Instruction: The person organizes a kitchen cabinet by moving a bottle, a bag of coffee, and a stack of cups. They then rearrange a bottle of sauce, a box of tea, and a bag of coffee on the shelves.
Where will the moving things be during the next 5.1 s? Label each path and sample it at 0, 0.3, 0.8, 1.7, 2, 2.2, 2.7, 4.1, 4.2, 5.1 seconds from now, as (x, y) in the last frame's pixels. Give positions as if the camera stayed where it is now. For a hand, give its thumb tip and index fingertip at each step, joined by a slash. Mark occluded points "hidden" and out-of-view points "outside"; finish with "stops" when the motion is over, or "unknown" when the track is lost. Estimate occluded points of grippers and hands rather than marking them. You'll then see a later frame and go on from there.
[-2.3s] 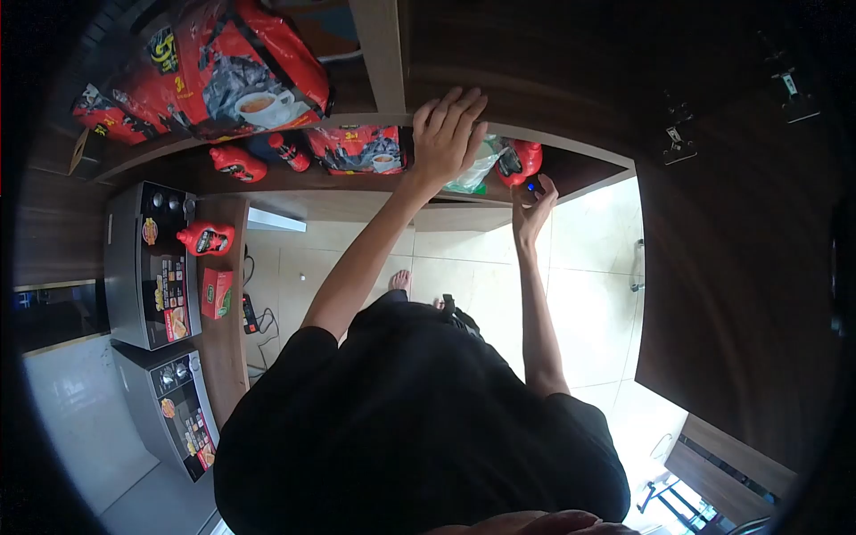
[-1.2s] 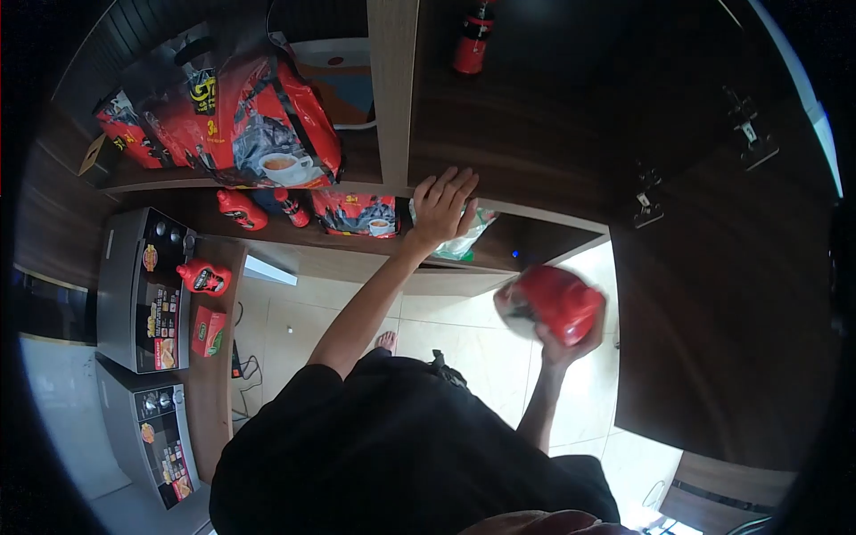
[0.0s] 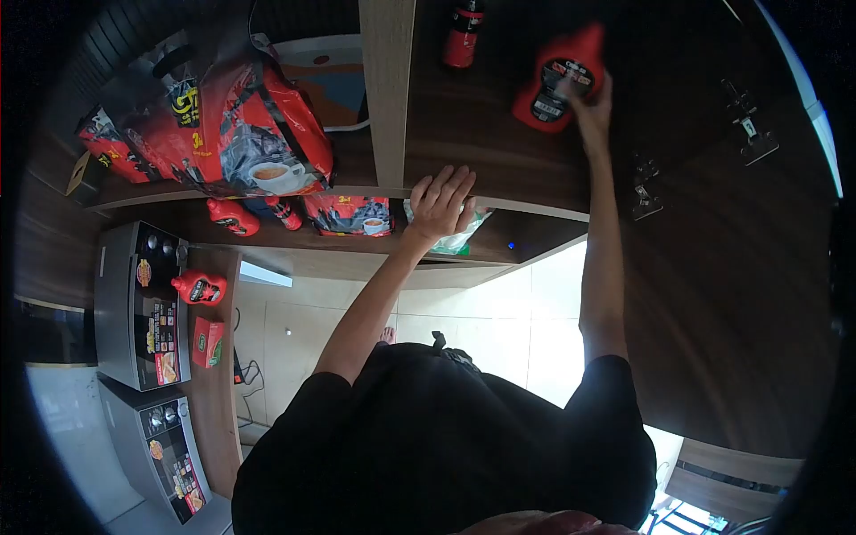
red chili sauce bottle: (559, 80) (559, 63) (566, 43) (558, 68) stops
plastic pack of paper cups: (459, 234) (459, 234) (459, 234) (459, 234) (464, 228) (464, 233) (526, 329) (599, 85) stops
right hand: (557, 88)/(584, 65) (534, 96)/(568, 78) (538, 79)/(578, 76) (480, 245)/(518, 227) (463, 236)/(479, 215) (475, 245)/(479, 239) (572, 297)/(576, 296) (565, 209)/(575, 204) (499, 266)/(508, 256) (467, 209)/(485, 191)

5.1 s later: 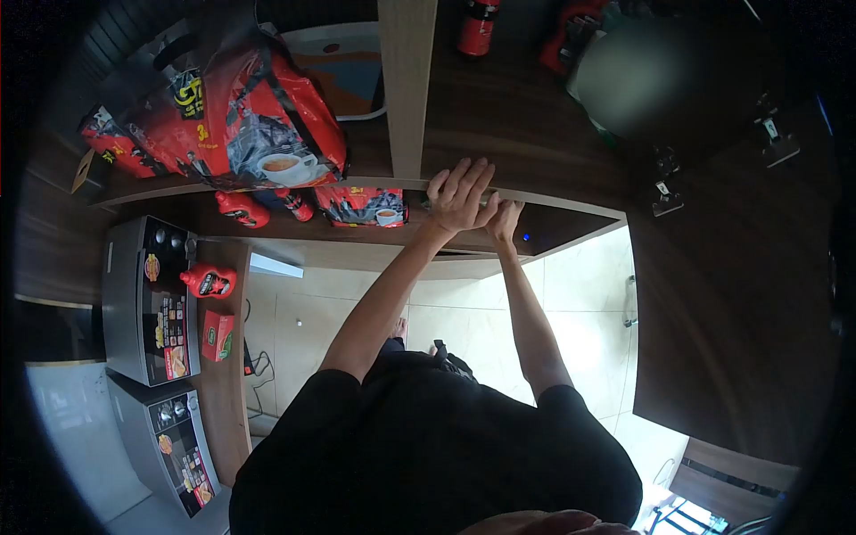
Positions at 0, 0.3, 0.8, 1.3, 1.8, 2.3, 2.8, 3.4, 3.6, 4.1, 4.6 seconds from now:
plastic pack of paper cups: (492, 210) (494, 213) (512, 288) (635, 224) (584, 85) hidden hidden hidden hidden hidden hidden
green Cozy tea box: hidden hidden (470, 202) (470, 202) (470, 202) (470, 202) (470, 202) (470, 202) (473, 209) (493, 288) (526, 216)
left hand: (493, 193)/(489, 166) (493, 192)/(489, 166) (475, 318)/(463, 258) (593, 213)/(566, 140) (590, 111)/(537, 71) (578, 169)/(565, 150) (451, 246)/(441, 227) (451, 241)/(443, 214) (453, 228)/(443, 201) (474, 319)/(465, 281) (508, 272)/(465, 203)
right hand: (483, 201)/(501, 182) (480, 223)/(499, 201) (521, 307)/(553, 280) (680, 179)/(744, 157) (553, 156)/(567, 147) (568, 168)/(576, 168) (489, 243)/(492, 232) (476, 351)/(479, 340) (485, 376)/(488, 367) (476, 341)/(492, 320) (496, 275)/(566, 181)

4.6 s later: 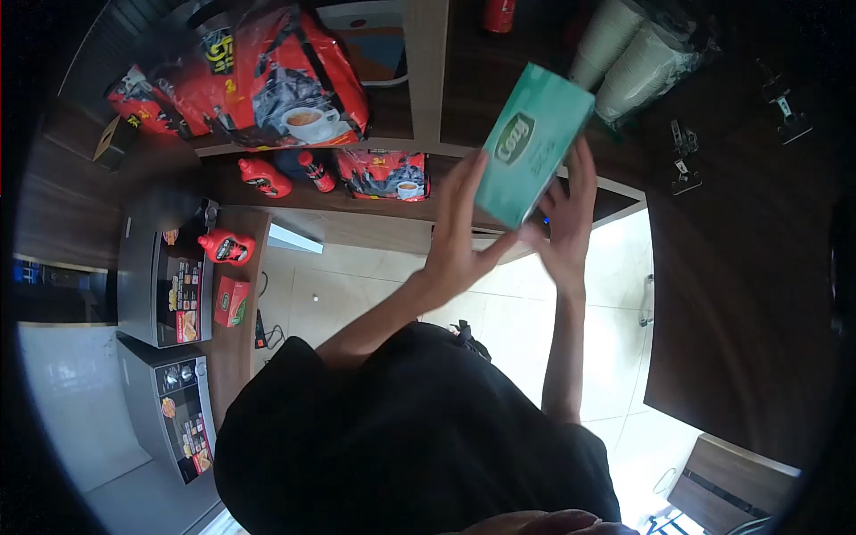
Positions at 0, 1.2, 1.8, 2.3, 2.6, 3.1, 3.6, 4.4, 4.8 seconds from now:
green Cozy tea box: (534, 144) (479, 65) stops
small dark sauce bottle with red cap: (518, 177) (518, 177) (514, 192) (509, 208) (510, 289) (611, 183) (550, 45) outside outside
left hand: (523, 232)/(481, 154) (431, 249)/(418, 237) (531, 183)/(527, 168) (512, 209)/(508, 192) (516, 291)/(515, 270) (474, 278)/(461, 254) (429, 253)/(405, 226) (508, 271)/(501, 261) (446, 247)/(427, 236)
right hand: (509, 229)/(582, 143) (472, 237)/(473, 214) (521, 358)/(526, 351) (506, 366)/(514, 361) (492, 313)/(524, 293) (565, 189)/(617, 173) (526, 65)/(557, 53) (506, 62)/(516, 43) (515, 168)/(517, 143)

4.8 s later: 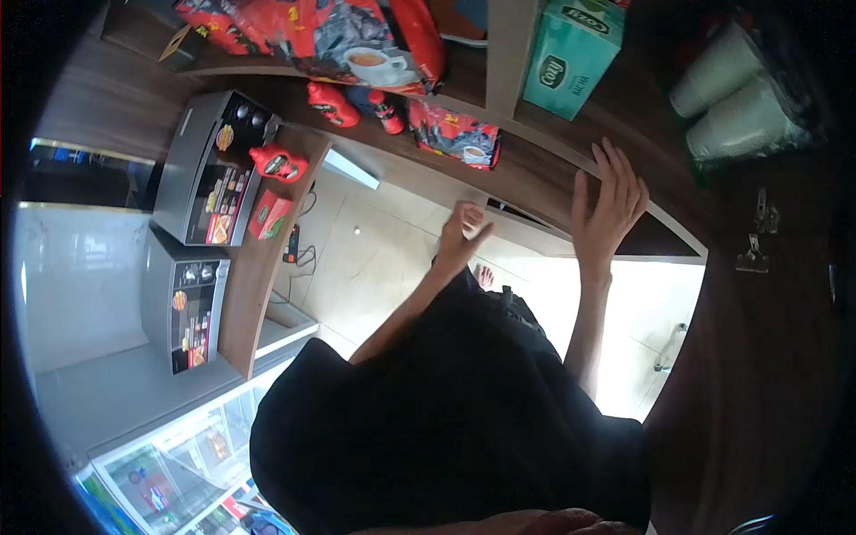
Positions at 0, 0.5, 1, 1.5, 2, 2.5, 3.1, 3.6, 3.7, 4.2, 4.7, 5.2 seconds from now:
red G7 coffee bag: (455, 135) (455, 135) (454, 141) (486, 173) (553, 256) (583, 312) (692, 83) (648, 85) (651, 72) (661, 41) stops
left hand: (493, 227)/(477, 209) (423, 111)/(412, 101) (424, 120)/(416, 123) (446, 184)/(436, 194) (511, 281)/(488, 285) (522, 391)/(478, 369) (747, 222)/(728, 189) (630, 174)/(630, 156) (639, 155)/(639, 133) (638, 151)/(638, 115) (580, 210)/(603, 173) (413, 130)/(380, 122)
right hand: (585, 174)/(595, 148) (583, 175)/(593, 155) (537, 205)/(577, 187) (521, 163)/(530, 163) (590, 242)/(596, 245) (651, 271)/(662, 270) (750, 46)/(754, 47) (649, 177)/(653, 174) (657, 167)/(664, 159) (647, 166)/(650, 159) (637, 160)/(642, 157) (642, 166)/(645, 164)

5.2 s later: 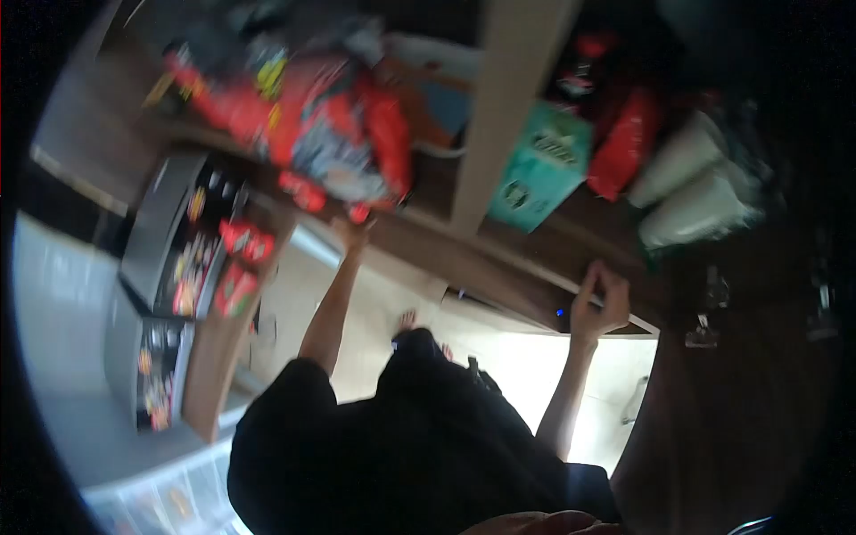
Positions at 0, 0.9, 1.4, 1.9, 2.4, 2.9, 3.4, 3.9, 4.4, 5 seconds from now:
green Cozy tea box: (540, 166) (540, 166) (540, 166) (540, 166) (540, 166) (557, 159) (556, 174) stops
small dark sauce bottle with red cap: (357, 211) (465, 354) (669, 318) (615, 214) (612, 134) (596, 87) stops
left hand: (377, 217)/(346, 205) (459, 366)/(465, 330) (655, 346)/(651, 271) (600, 263)/(582, 206) (548, 290)/(564, 301) (529, 279)/(539, 295) (397, 332)/(405, 326) (339, 318)/(332, 309) (229, 268)/(235, 269) (257, 255)/(251, 239)
right hand: (595, 267)/(598, 266) (580, 288)/(587, 284) (566, 329)/(610, 300) (575, 252)/(608, 222) (571, 191)/(597, 191) (572, 198)/(574, 186) (582, 274)/(583, 269) (400, 325)/(394, 305) (276, 265)/(273, 248) (258, 251)/(262, 227)

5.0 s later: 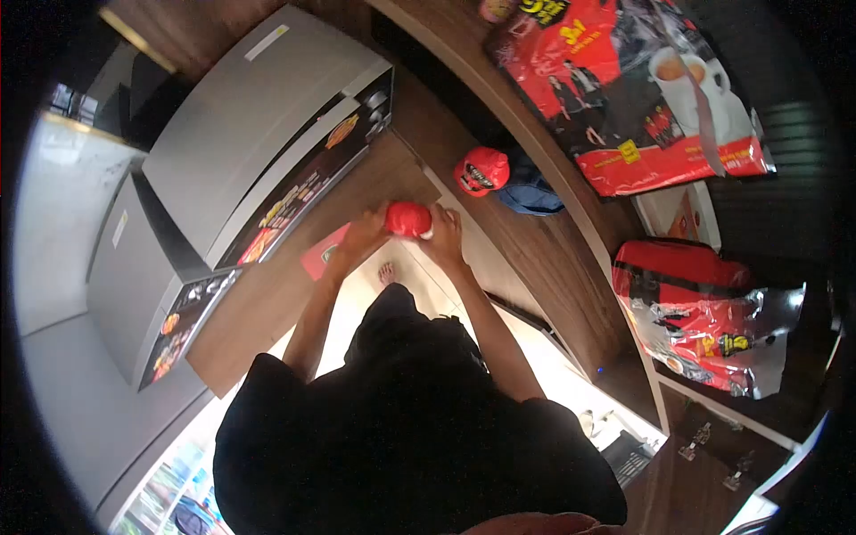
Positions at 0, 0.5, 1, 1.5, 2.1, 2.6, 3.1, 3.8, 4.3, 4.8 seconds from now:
red chili sauce bottle: (408, 221) (515, 354) (620, 450) (693, 445) (710, 412) (712, 400) stops
red Cozy tea box: (322, 254) (322, 254) (322, 254) (322, 254) (322, 254) (322, 254) (322, 254) (322, 254) (344, 250) (508, 307)
left hand: (399, 236)/(389, 206) (503, 363)/(515, 335) (612, 460)/(636, 441) (683, 458)/(709, 443) (692, 424)/(720, 412) (658, 415)/(682, 406) (604, 397)/(620, 391) (348, 313)/(334, 308) (330, 272)/(318, 264) (483, 319)/(484, 308)
right hand: (407, 236)/(426, 209) (510, 363)/(532, 353) (611, 459)/(626, 449) (686, 461)/(701, 451) (705, 423)/(718, 423) (680, 406)/(692, 412) (630, 407)/(630, 409) (421, 309)/(416, 289) (362, 261)/(370, 231) (541, 330)/(548, 319)

